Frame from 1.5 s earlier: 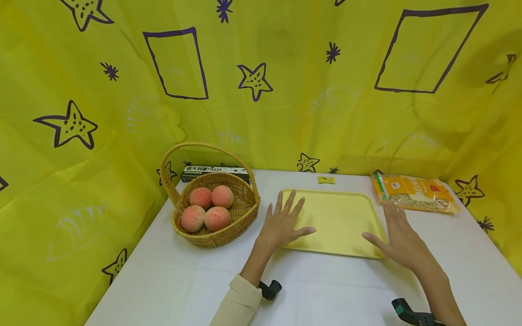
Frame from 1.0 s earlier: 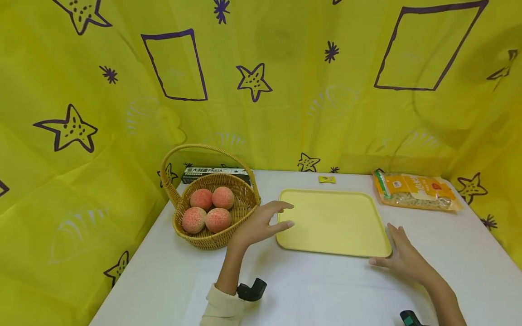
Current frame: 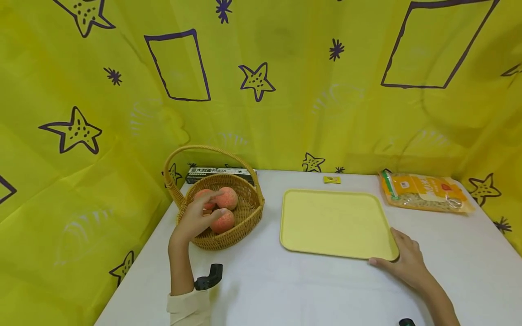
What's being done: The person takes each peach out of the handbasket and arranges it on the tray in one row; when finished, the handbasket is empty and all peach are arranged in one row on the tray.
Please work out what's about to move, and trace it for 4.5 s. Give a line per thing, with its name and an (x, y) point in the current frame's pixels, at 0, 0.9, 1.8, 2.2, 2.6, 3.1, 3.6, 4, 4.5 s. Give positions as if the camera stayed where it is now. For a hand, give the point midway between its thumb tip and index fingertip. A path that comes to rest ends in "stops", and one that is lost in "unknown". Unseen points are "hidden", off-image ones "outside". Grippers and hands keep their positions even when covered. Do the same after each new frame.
left hand: (228, 201) (224, 186) (233, 194) (235, 196) (235, 196) (237, 198) (238, 199) (236, 196) (234, 192)

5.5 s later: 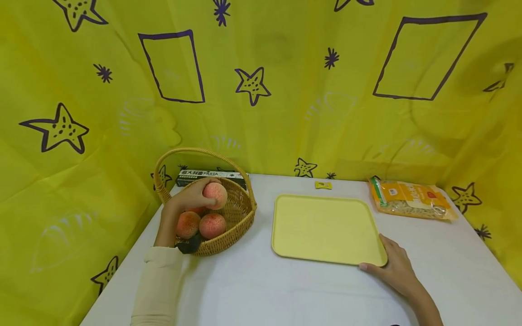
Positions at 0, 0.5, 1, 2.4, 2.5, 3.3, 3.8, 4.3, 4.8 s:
pink peach: (214, 196) (216, 199) (219, 203) (273, 219) (281, 220) (319, 229) (333, 226) (349, 223) (359, 221)
left hand: (222, 194) (223, 195) (227, 200) (284, 219) (291, 221) (325, 229) (339, 226) (355, 223) (364, 221)

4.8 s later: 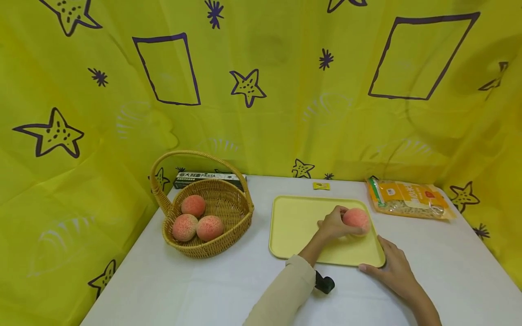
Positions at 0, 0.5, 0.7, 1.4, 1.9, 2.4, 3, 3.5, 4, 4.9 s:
left hand: (361, 222) (365, 222) (367, 221) (369, 220) (366, 220) (364, 221) (351, 219) (344, 225) (321, 228) (222, 193)

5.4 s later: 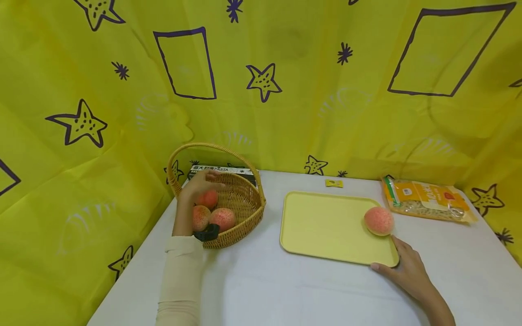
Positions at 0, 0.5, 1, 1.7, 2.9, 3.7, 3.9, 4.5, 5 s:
pink peach: (222, 220) (222, 220) (222, 219) (223, 220) (224, 221) (225, 219) (227, 216) (230, 211) (229, 207)
left hand: (226, 182) (233, 204) (235, 215) (235, 220) (235, 219) (235, 214) (236, 212) (239, 208) (239, 204)

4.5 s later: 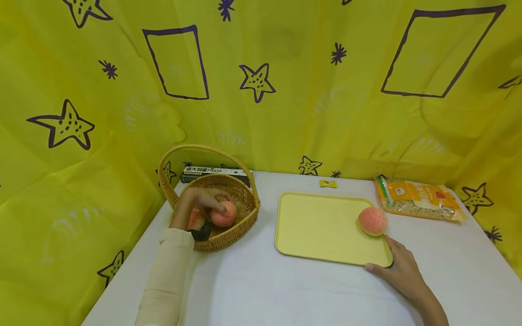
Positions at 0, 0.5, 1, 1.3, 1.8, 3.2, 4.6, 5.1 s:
pink peach: (223, 214) (223, 210) (224, 210) (234, 217) (279, 222) (347, 218) stops
left hand: (233, 210) (233, 206) (235, 209) (248, 217) (292, 222) (357, 220) (354, 219) (352, 218)

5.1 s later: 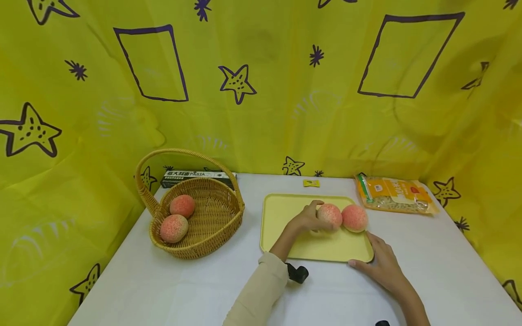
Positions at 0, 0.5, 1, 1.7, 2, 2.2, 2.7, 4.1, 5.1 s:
pink peach: hidden hidden hidden (182, 206) (182, 206) (182, 206) (185, 204) (188, 203) (191, 194)
left hand: (334, 216) (321, 219) (287, 214) (221, 186) (200, 184) (195, 186) (191, 194) (193, 201) (195, 190)

